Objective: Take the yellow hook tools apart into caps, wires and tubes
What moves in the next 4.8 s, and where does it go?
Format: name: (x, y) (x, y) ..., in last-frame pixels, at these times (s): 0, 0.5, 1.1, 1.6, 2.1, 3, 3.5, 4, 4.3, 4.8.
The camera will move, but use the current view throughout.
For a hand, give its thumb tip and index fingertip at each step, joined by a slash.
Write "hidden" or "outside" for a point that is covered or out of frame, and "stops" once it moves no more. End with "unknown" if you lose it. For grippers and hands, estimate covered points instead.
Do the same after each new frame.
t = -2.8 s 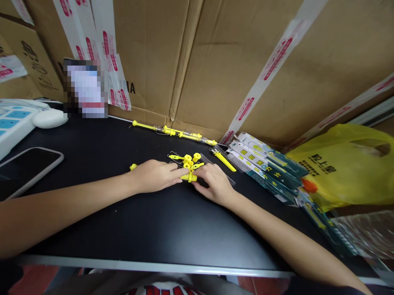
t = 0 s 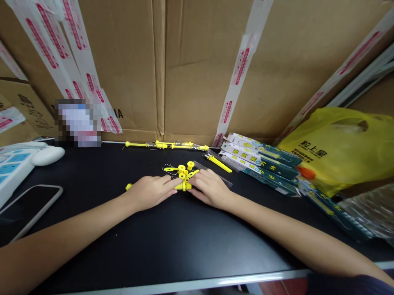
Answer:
yellow flanged sleeve cap: (181, 187) (181, 186) (181, 186) (181, 186) (181, 186) (181, 186) (178, 179) stops
left hand: (174, 190)/(180, 181) (174, 190)/(179, 182) (174, 191)/(180, 181) (174, 191)/(180, 182) (174, 190)/(180, 181) (174, 190)/(180, 182) (172, 184)/(177, 174) (171, 182)/(174, 171) (172, 183)/(174, 173) (172, 184)/(174, 175)
right hand: (189, 189)/(189, 186) (188, 189)/(190, 186) (188, 190)/(189, 186) (188, 192)/(188, 183) (190, 190)/(188, 186) (187, 191)/(187, 185) (192, 184)/(189, 182) (195, 186)/(196, 184) (192, 184)/(197, 182) (193, 178)/(200, 177)

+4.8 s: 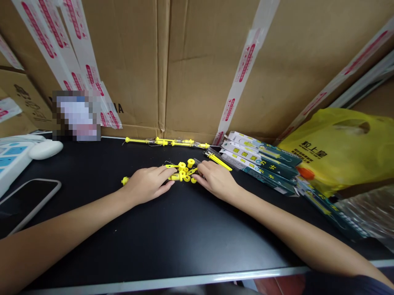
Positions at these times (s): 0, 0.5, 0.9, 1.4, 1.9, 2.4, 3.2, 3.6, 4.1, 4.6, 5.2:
clear tube hook tool with yellow plunger: (155, 179) (154, 180) (157, 179) (156, 180) (156, 182) (157, 181) (159, 186) (158, 188) (157, 186) (160, 192) (161, 194)
yellow flanged sleeve cap: (177, 177) (177, 178) (180, 181) (180, 182) (185, 175) (186, 172) (184, 182) (184, 183) (182, 178) (186, 186) (187, 185)
bent metal wire clip: hidden hidden hidden hidden hidden (188, 181) (185, 189) (184, 191) (184, 188) (189, 198) (190, 197)
left hand: (172, 181)/(174, 172) (172, 183)/(175, 174) (172, 184)/(175, 174) (171, 185)/(176, 173) (171, 181)/(177, 174) (172, 188)/(180, 169) (177, 188)/(182, 174) (176, 190)/(180, 176) (173, 183)/(175, 175) (180, 192)/(180, 189) (181, 192)/(179, 190)
right hand: (193, 176)/(200, 175) (209, 163)/(210, 160) (209, 162)/(211, 158) (206, 163)/(210, 159) (205, 164)/(207, 160) (188, 180)/(184, 186) (185, 195)/(183, 199) (185, 198)/(184, 201) (185, 195)/(182, 194) (188, 190)/(186, 186) (190, 188)/(186, 184)

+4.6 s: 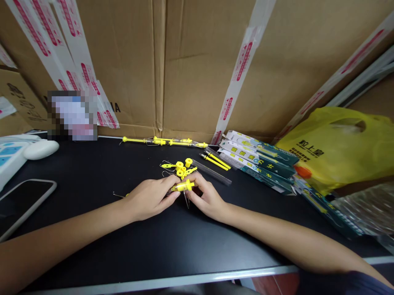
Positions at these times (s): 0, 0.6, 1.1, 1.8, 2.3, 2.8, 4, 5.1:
clear tube hook tool with yellow plunger: (158, 192) (158, 194) (157, 194) (153, 192) (153, 193) (152, 190) (142, 176) (147, 186)
yellow flanged sleeve cap: (184, 186) (185, 185) (183, 183) (181, 190) (181, 188) (181, 183) (170, 164) (180, 183)
bent metal wire clip: (187, 198) (188, 197) (187, 195) (186, 200) (186, 199) (187, 195) (165, 195) (163, 169)
left hand: (178, 192)/(178, 189) (178, 192)/(177, 190) (177, 190)/(175, 189) (177, 194)/(172, 194) (177, 193)/(171, 191) (176, 189)/(173, 184) (167, 171)/(165, 165) (172, 188)/(176, 180)
right hand: (186, 191)/(184, 186) (187, 188)/(183, 184) (184, 184)/(182, 186) (185, 189)/(183, 191) (183, 188)/(180, 189) (182, 187)/(182, 189) (172, 222)/(161, 208) (181, 190)/(181, 177)

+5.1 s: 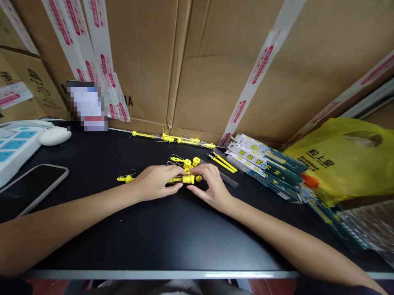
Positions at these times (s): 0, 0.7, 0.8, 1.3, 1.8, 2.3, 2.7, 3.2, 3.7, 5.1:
clear tube hook tool with yellow plunger: (156, 179) (157, 179) (156, 179) (150, 175) stops
yellow flanged sleeve cap: (188, 179) (189, 184) (190, 184) (194, 175) (194, 182) (197, 179) (194, 180) (191, 182) (191, 182) (195, 181)
left hand: (180, 184)/(184, 176) (180, 188)/(190, 179) (180, 187)/(188, 179) (176, 181)/(180, 176) (175, 181)/(178, 177) (180, 190)/(177, 186) (189, 218)/(181, 211) (191, 221)/(183, 211) (192, 222)/(183, 210) (191, 212)/(180, 207)
right hand: (189, 187)/(190, 174) (190, 189)/(191, 183) (190, 189)/(191, 182) (198, 179)/(195, 175) (191, 186)/(188, 182) (197, 173)/(197, 177) (195, 173)/(195, 177) (190, 176)/(192, 179) (191, 175)/(193, 178) (194, 173)/(195, 176)

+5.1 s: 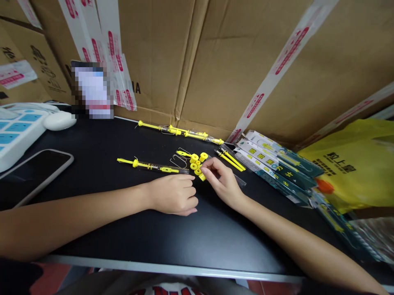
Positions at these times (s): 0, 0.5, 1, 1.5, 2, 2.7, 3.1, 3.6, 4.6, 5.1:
left hand: (196, 208)/(185, 202) (201, 213)/(189, 204) (202, 217)/(190, 205) (200, 205)/(188, 200) (198, 204)/(187, 201) (201, 207)/(190, 202) (200, 209)/(190, 202) (199, 213)/(190, 203) (195, 176)/(193, 179) (193, 178)/(190, 181)

